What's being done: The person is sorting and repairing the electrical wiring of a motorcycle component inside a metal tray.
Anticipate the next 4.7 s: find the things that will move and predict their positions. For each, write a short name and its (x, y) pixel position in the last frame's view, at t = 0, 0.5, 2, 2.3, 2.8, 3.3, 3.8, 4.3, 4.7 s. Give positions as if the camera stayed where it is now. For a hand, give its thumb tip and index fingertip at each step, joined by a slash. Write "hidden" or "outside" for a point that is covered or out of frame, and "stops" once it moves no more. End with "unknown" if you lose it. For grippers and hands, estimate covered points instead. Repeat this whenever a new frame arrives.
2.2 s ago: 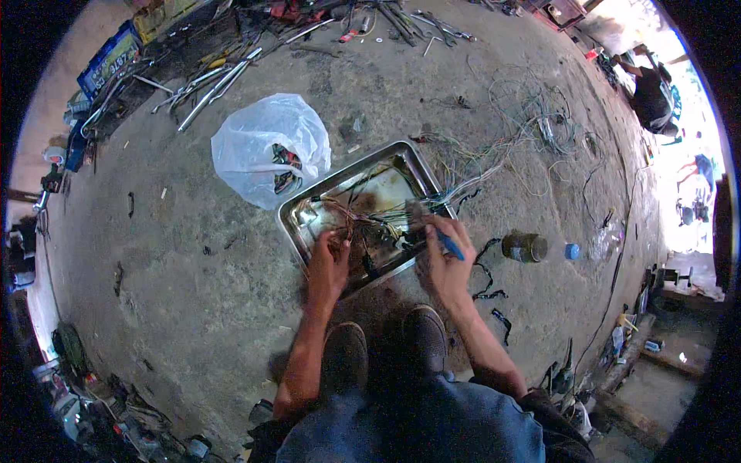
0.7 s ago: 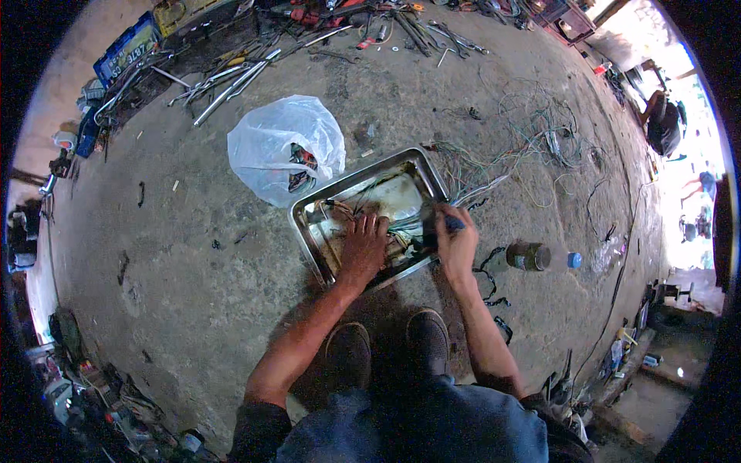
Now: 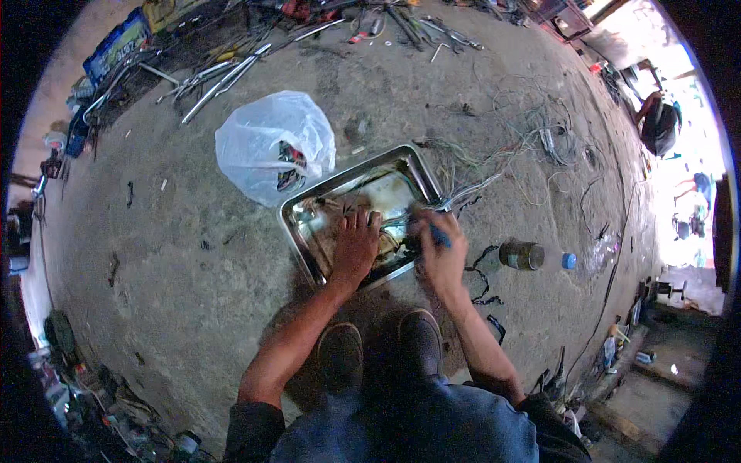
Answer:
blue-handled paintbrush: (433, 233) (417, 234) (438, 192) (393, 213) (419, 201) (419, 207) (414, 211) (400, 219) (451, 242)
multicolored wiring harness: (396, 222) (413, 215) (401, 226) (388, 232) (394, 230) (391, 231) (395, 233) (385, 233) (392, 229)
left hand: (373, 232)/(374, 214) (370, 239)/(370, 219) (370, 227)/(363, 224) (365, 224)/(361, 219) (371, 225)/(365, 223) (370, 223)/(365, 209) (377, 221)/(371, 202) (371, 224)/(364, 215) (349, 210)/(343, 189)
right hand: (421, 229)/(421, 219) (412, 236)/(411, 224) (427, 194)/(429, 184) (385, 217)/(386, 207) (405, 203)/(407, 189) (413, 206)/(415, 196) (410, 211)/(411, 204) (393, 219)/(393, 212) (454, 244)/(450, 235)

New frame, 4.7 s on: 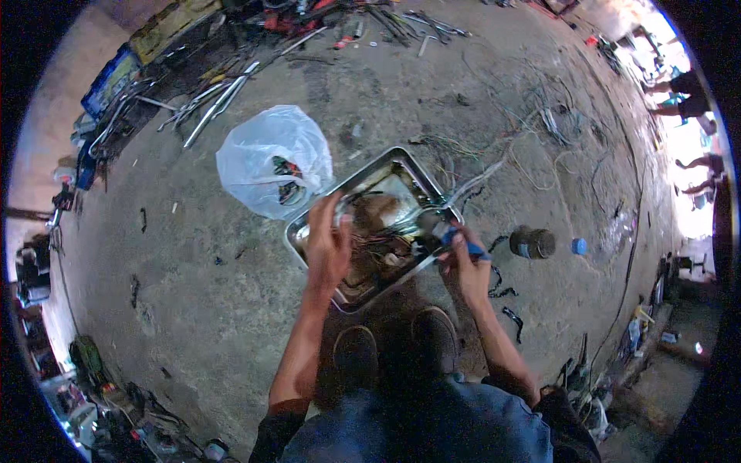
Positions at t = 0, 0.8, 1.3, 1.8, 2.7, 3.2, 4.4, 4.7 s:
blue-handled paintbrush: (453, 237) (447, 244) (442, 241) (452, 244) (452, 261) (403, 249) (409, 249) (392, 267)
multicolored wiring harness: (394, 231) (394, 231) (404, 218) (405, 215) (371, 222) (396, 231) (409, 220) (406, 227)
left hand: (345, 216)/(337, 196) (349, 275)/(354, 253) (393, 238)/(371, 222) (392, 236)/(378, 230) (314, 247)/(312, 235) (354, 254)/(349, 256) (362, 256)/(362, 257) (364, 257)/(364, 256)
right hand: (455, 239)/(452, 229) (447, 266)/(448, 252) (437, 256)/(437, 244) (450, 251)/(442, 243) (447, 267)/(444, 264) (404, 253)/(408, 252) (411, 260)/(413, 258) (401, 282)/(398, 276)

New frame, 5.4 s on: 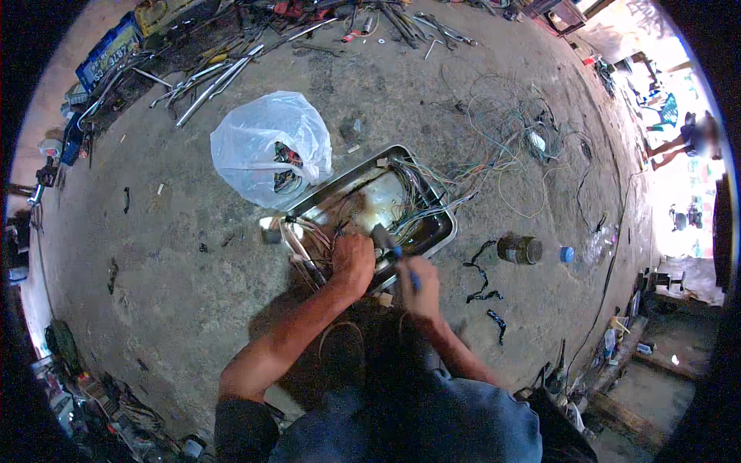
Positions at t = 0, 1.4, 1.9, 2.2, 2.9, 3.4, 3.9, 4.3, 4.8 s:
blue-handled paintbrush: (397, 252) (412, 245) (377, 270) (391, 264) (408, 252) (462, 237) (470, 247) (467, 241) (484, 240)
multicolored wiring harness: (408, 220) (422, 213) (409, 219) (409, 224) (409, 221) (408, 236) (411, 234) (426, 225) (418, 229)
left hand: (365, 250)/(363, 253) (355, 247)/(353, 251) (352, 250)/(350, 255) (357, 246)/(355, 251) (362, 249)/(360, 251) (381, 251)/(375, 251) (408, 180)/(407, 153) (396, 188)/(387, 172) (399, 207)/(394, 220)
right hand: (402, 275)/(403, 273) (406, 262)/(407, 253) (386, 281)/(384, 276) (395, 272)/(390, 267) (414, 261)/(413, 255) (461, 244)/(459, 242) (468, 247)/(466, 239) (465, 240)/(468, 237) (493, 240)/(484, 236)

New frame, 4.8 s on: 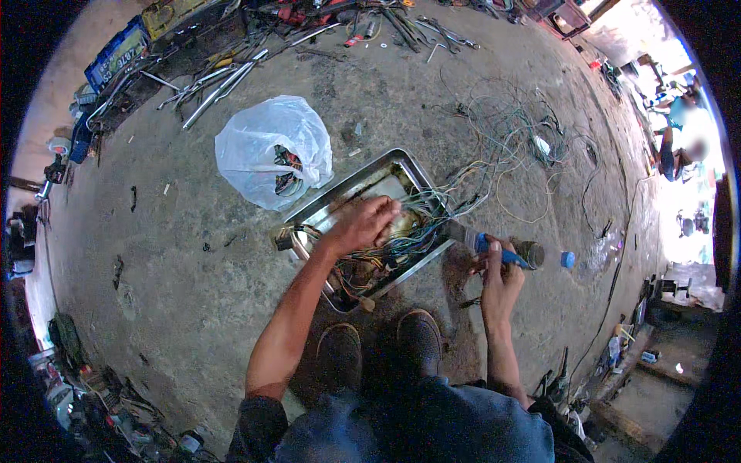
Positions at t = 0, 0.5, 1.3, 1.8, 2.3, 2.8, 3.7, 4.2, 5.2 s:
blue-handled paintbrush: (483, 243) (481, 227) (431, 240) (475, 233) (447, 230) (453, 187) (442, 234) (469, 225) (475, 230)
multicolored wiring harness: (415, 231) (422, 229) (423, 221) (420, 231) (413, 238) (425, 226) (427, 218) (421, 237) (416, 231)
left hand: (397, 210)/(393, 223) (398, 222)/(402, 220) (396, 247)/(393, 217) (381, 215)/(408, 232) (367, 206)/(399, 229) (410, 236)/(390, 207) (396, 242)/(385, 206) (406, 241)/(390, 202) (385, 248)/(385, 228)
right hand: (491, 243)/(483, 239) (485, 234)/(482, 225) (438, 251)/(438, 242) (476, 239)/(471, 231) (448, 241)/(447, 234) (451, 183)/(460, 192) (450, 233)/(445, 239) (463, 225)/(462, 228) (462, 242)/(460, 234)

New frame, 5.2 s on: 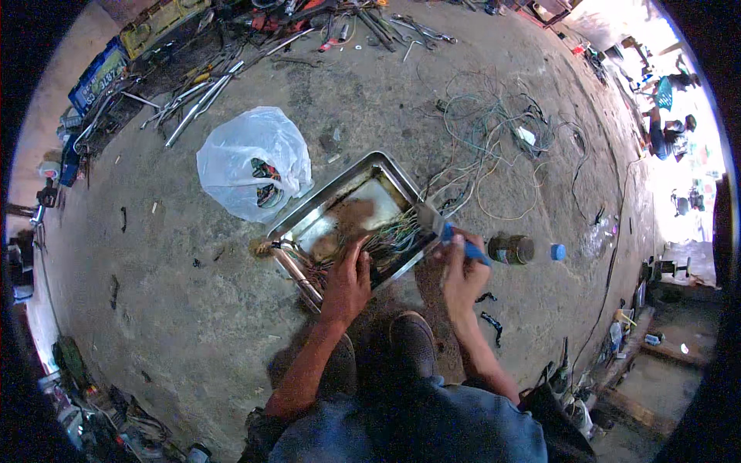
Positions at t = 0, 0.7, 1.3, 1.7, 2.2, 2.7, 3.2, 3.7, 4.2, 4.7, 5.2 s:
blue-handled paintbrush: (449, 233) (462, 225) (409, 222) (409, 222) (409, 222) (409, 222) (409, 222) (409, 222) (409, 222) (409, 222) (428, 214)
multicolored wiring harness: (396, 235) (404, 244) (402, 241) (401, 254) (400, 246) (407, 245) (408, 246) (384, 253) (396, 250) (396, 241) (397, 241)
small black scrap: (441, 105) (441, 105) (441, 105) (434, 103) (519, 118) hidden hidden hidden hidden hidden hidden
left hand: (367, 253)/(366, 234) (377, 269)/(371, 257) (382, 277)/(381, 267) (385, 282)/(387, 267) (394, 276)/(382, 262) (397, 272)/(386, 268) (397, 276)/(385, 273) (392, 280)/(380, 268) (387, 266)/(379, 258) (381, 259)/(380, 247) (371, 246)/(372, 240)
right hand: (445, 242)/(442, 234) (461, 233)/(456, 228) (429, 192)/(432, 181) (438, 118)/(437, 105) (515, 134)/(521, 117) (539, 382)/(538, 367) (658, 278)/(671, 263) (552, 323)/(563, 306) (456, 310)/(454, 296) (438, 216)/(443, 199) (448, 221)/(446, 208)

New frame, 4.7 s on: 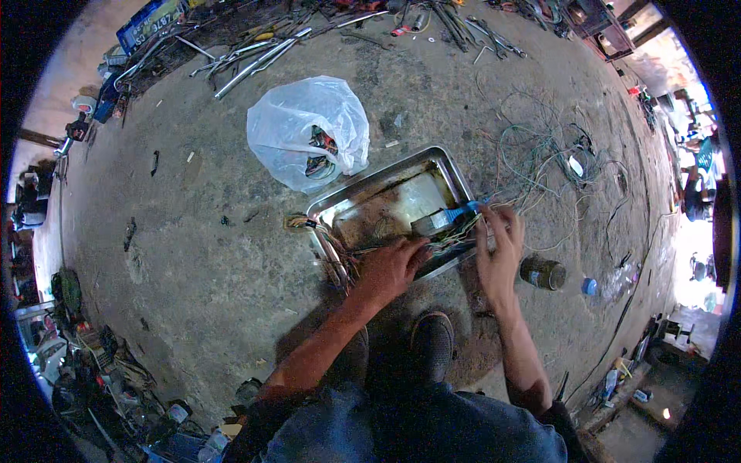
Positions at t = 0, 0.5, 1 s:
blue-handled paintbrush: (446, 218) (474, 220) (477, 202)
left hand: (421, 255)/(422, 243) (415, 240)/(416, 234) (418, 232)/(424, 227)
right hand: (487, 225)/(495, 209) (495, 232)/(496, 219) (466, 205)/(470, 199)

